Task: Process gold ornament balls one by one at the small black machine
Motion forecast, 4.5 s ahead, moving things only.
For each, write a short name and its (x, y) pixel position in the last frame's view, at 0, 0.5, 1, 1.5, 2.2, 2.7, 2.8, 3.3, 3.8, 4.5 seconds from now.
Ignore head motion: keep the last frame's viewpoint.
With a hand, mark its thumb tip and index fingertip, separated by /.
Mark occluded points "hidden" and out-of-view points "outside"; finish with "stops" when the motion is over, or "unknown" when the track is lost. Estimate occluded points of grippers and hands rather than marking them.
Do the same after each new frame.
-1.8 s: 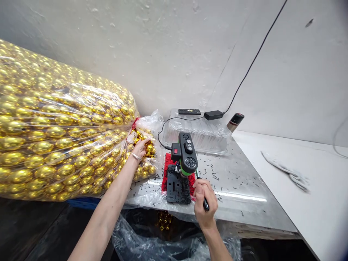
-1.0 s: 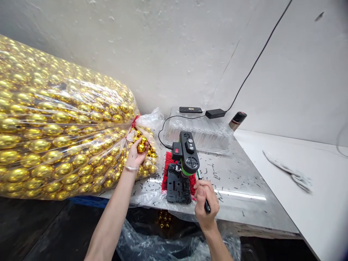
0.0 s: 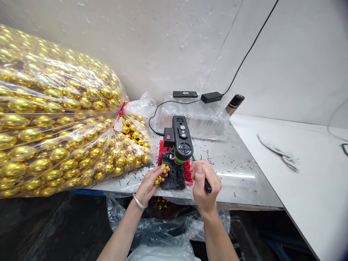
black machine lever handle: (207, 186) (206, 187) (195, 195) (189, 192) (202, 192) (201, 193) (200, 193) (206, 189) (194, 194) (208, 187)
gold ornament ball: (165, 169) (172, 170) (174, 170) (174, 170) (170, 211) hidden hidden hidden hidden hidden
gold ornament ball: (158, 180) hidden hidden hidden (156, 221) (161, 178) (163, 172) (170, 170) (174, 170) (172, 173)
left hand: (167, 167)/(166, 168) (174, 174)/(175, 165) (176, 175)/(175, 167) (175, 175)/(175, 168) (166, 201)/(167, 211) (166, 179)/(165, 171) (166, 172)/(165, 166) (174, 172)/(173, 166) (176, 173)/(175, 169) (175, 179)/(174, 170)
right hand: (197, 168)/(191, 177) (197, 170)/(191, 180) (190, 182)/(184, 186) (187, 185)/(181, 187) (195, 175)/(191, 186) (194, 176)/(189, 186) (193, 176)/(189, 187) (197, 171)/(192, 182) (190, 183)/(184, 187) (198, 171)/(192, 182)

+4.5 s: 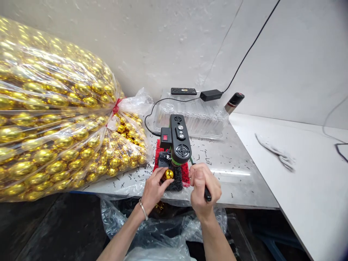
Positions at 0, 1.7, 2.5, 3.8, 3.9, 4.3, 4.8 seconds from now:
black machine lever handle: (207, 194) (198, 198) (199, 198) (193, 200) (192, 199) (189, 196) (189, 198)
gold ornament ball: hidden hidden (153, 172) (172, 171) stops
right hand: (197, 175)/(190, 187) (191, 179)/(187, 191) (192, 179)/(186, 190) (188, 186)/(182, 191) stops

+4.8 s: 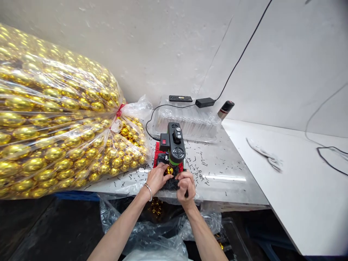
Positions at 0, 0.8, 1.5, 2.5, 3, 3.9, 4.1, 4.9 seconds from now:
black machine lever handle: (186, 192) (197, 187) (196, 188) (188, 191) (184, 191) (196, 187) stops
gold ornament ball: hidden (153, 226) (164, 170) (170, 172) (170, 172) hidden hidden hidden
left hand: (171, 174)/(169, 169) (162, 208)/(164, 215) (168, 171)/(165, 166) (173, 177)/(171, 169) (174, 176)/(172, 168) (140, 146)/(142, 145) (145, 146)/(143, 145) unknown
right hand: (185, 183)/(179, 187) (190, 171)/(186, 181) (189, 173)/(184, 182) (186, 182)/(179, 185) (183, 183)/(177, 186) (189, 171)/(184, 182) stops

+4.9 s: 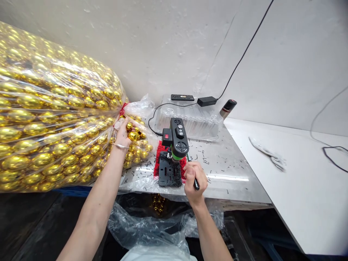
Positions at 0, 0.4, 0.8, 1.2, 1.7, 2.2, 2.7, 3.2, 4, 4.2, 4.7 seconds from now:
black machine lever handle: (196, 183) (195, 184) (196, 184) (197, 184) (197, 183) (196, 183) (201, 178) (201, 179) (189, 188) (189, 188) (185, 188)
gold ornament ball: hidden (132, 128) (147, 162) (155, 172) (157, 169) (158, 167) (161, 166) (169, 167) (171, 169) stops
gold ornament ball: hidden (131, 135) (142, 175) (148, 186) (149, 182) (150, 181) (154, 179) hidden hidden hidden hidden
right hand: (190, 169)/(185, 178) (190, 169)/(185, 178) (190, 169)/(185, 178) (190, 169)/(184, 178) (190, 169)/(184, 177) (190, 169)/(185, 178) (193, 163)/(188, 173) (192, 164)/(188, 174) (186, 178)/(180, 181) (187, 179)/(180, 182) (184, 179)/(178, 182)

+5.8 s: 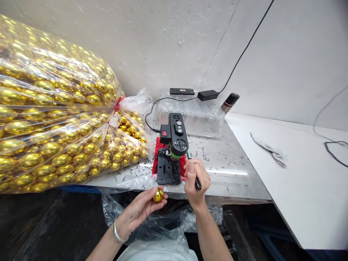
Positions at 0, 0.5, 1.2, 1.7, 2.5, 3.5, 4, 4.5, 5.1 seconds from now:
black machine lever handle: (197, 183) (198, 184) (202, 181) (189, 188) (201, 182) (196, 185) (195, 185) (202, 179) (200, 184)
gold ornament ball: (158, 195) (160, 165) (169, 166) (170, 166) (166, 178) hidden hidden hidden hidden
left hand: (159, 189)/(164, 188) (160, 162)/(159, 160) (171, 169)/(170, 161) (172, 170)/(171, 162) (169, 183)/(167, 172) unknown
right hand: (191, 167)/(186, 178) (192, 167)/(187, 178) (193, 164)/(189, 175) (186, 178)/(180, 181) (193, 164)/(188, 175) (190, 169)/(185, 179) (190, 170)/(184, 180) (195, 163)/(188, 174) (192, 167)/(187, 177)

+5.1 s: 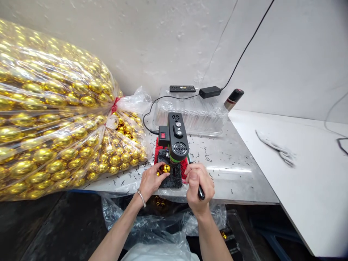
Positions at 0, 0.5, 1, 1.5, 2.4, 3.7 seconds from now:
black machine lever handle: (201, 192) (199, 193) (189, 194) (188, 194) (198, 192) (195, 194)
gold ornament ball: (159, 173) hidden hidden hidden (154, 206) (171, 168)
left hand: (168, 172)/(167, 165) (171, 173)/(170, 164) (172, 173)/(171, 166) (172, 172)/(171, 163) (157, 205)/(160, 194) (173, 171)/(172, 164)
right hand: (192, 173)/(187, 184) (191, 174)/(186, 185) (186, 183)/(180, 186) (187, 183)/(180, 187) (192, 173)/(185, 186) (188, 178)/(183, 186)

